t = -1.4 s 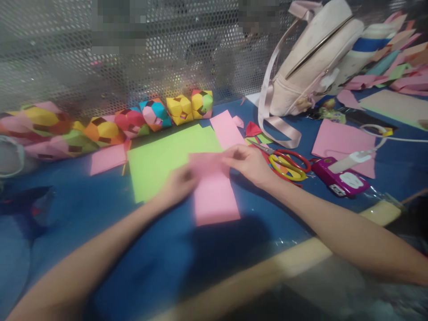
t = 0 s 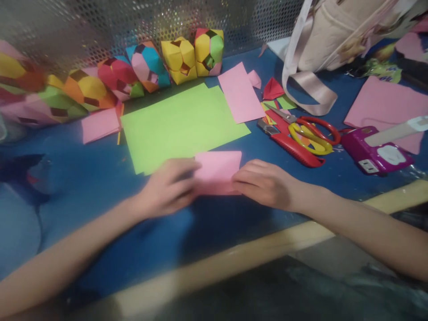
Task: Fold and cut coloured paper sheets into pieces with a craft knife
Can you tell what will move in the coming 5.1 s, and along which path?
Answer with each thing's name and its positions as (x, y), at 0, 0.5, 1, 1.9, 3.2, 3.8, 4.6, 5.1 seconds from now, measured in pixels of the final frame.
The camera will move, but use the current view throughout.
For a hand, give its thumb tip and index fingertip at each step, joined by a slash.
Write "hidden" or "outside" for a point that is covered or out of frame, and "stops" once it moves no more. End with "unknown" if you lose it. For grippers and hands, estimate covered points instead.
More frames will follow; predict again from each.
left hand: (192, 189)/(200, 184) (196, 193)/(201, 190) (195, 192)/(199, 191) (191, 193)/(199, 193) (236, 248)/(228, 214) (239, 243)/(228, 211) (235, 236)/(228, 209) (235, 235)/(228, 209)
right hand: (234, 184)/(236, 191) (239, 188)/(239, 194) (242, 187)/(239, 194) (243, 187)/(239, 197) (238, 195)/(238, 199) (237, 190)/(241, 199) (244, 186)/(238, 195) (244, 188)/(238, 196)

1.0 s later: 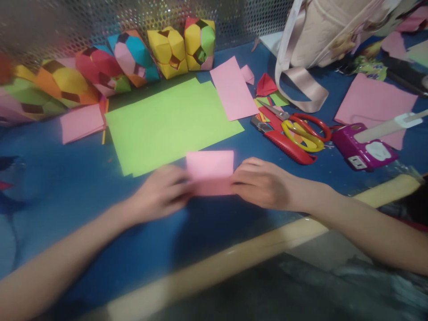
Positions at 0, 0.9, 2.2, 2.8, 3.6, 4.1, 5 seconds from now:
left hand: (188, 193)/(192, 193) (183, 195)/(192, 195) (231, 250)/(222, 215) (234, 245)/(222, 211) (230, 237)/(222, 209) (230, 237)/(222, 210) (242, 247)/(231, 212)
right hand: (236, 187)/(233, 194) (237, 187)/(233, 196) (232, 195)/(232, 199) (231, 191)/(236, 199) (238, 186)/(232, 195) stops

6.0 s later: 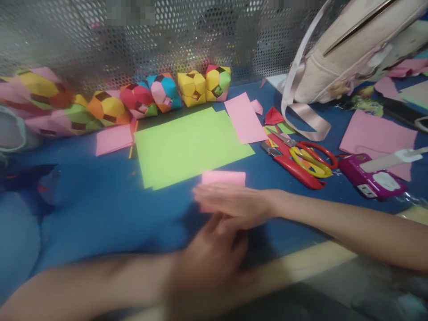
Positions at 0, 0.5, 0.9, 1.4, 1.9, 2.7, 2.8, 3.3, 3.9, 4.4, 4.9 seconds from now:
pink paper sheet: (222, 183) (219, 186) (218, 191) (219, 193) (225, 192) (228, 179) (224, 176) (229, 176) (221, 169) (215, 165) (211, 163)
left hand: (259, 276)/(246, 234) (263, 280)/(248, 237) (258, 279)/(245, 234) (255, 274)/(245, 234) (255, 266)/(245, 234) (222, 186)/(220, 167) (218, 182)/(217, 163) (229, 196)/(226, 171) (231, 194)/(227, 180) (224, 184)/(220, 176) (218, 181)/(214, 178)
right hand: (216, 238)/(194, 200) (230, 240)/(205, 200) (231, 220)/(212, 184) (221, 209)/(207, 181) (235, 182)/(222, 171) (237, 176)/(230, 159) (234, 182)/(227, 167) (232, 182)/(237, 188) (229, 183)/(235, 192) stops

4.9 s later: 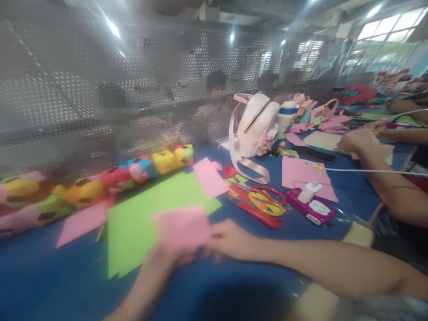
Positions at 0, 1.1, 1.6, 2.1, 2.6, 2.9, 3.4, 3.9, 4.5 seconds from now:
pink paper sheet: (183, 228) (190, 223) (200, 231) (200, 239) (199, 250) (197, 252) (200, 247) (207, 246) (205, 234)
left hand: (190, 246)/(189, 244) (188, 243)/(196, 239) (192, 246)/(194, 241) (182, 247)/(175, 249) (185, 247)/(183, 222) (185, 246)/(188, 228) (191, 246)/(198, 239) (194, 256)/(195, 247) (205, 264)/(201, 238)
right hand: (199, 245)/(207, 255) (203, 230)/(212, 239) (212, 221)/(210, 213) (209, 230)/(208, 224) (204, 238)/(192, 226) (195, 274)/(188, 240) (198, 267)/(194, 231) (208, 271)/(210, 224) outside/(203, 252)

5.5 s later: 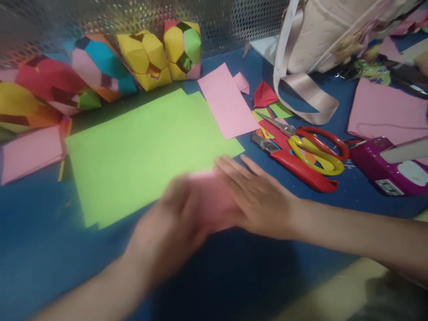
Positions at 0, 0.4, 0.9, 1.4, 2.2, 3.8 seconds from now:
pink paper sheet: (214, 202) (210, 202) (213, 204) (208, 209) hidden hidden
red craft knife: (296, 166) (296, 166) (296, 166) (296, 166) (281, 155) (255, 180)
left hand: (207, 219)/(201, 187) (185, 218)/(179, 192) (188, 224)/(193, 207) (170, 206)/(176, 179) unknown
right hand: (215, 220)/(211, 171) (223, 220)/(217, 165) (225, 202)/(212, 173) (233, 183)/(222, 181) (283, 160)/(281, 155) (259, 184)/(240, 188)

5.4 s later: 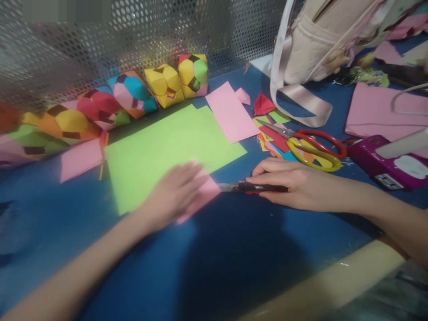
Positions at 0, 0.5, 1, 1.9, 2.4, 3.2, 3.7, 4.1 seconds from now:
red craft knife: (258, 187) (257, 192) (256, 195) (250, 203) (245, 208) (240, 212) (238, 214) (232, 218)
right hand: (261, 192)/(246, 191) (261, 196)/(246, 195) (260, 200)/(243, 198) (255, 208)/(238, 203) (250, 212)/(235, 208) (247, 217)/(232, 212) (243, 219)/(229, 213) (240, 222)/(225, 216)

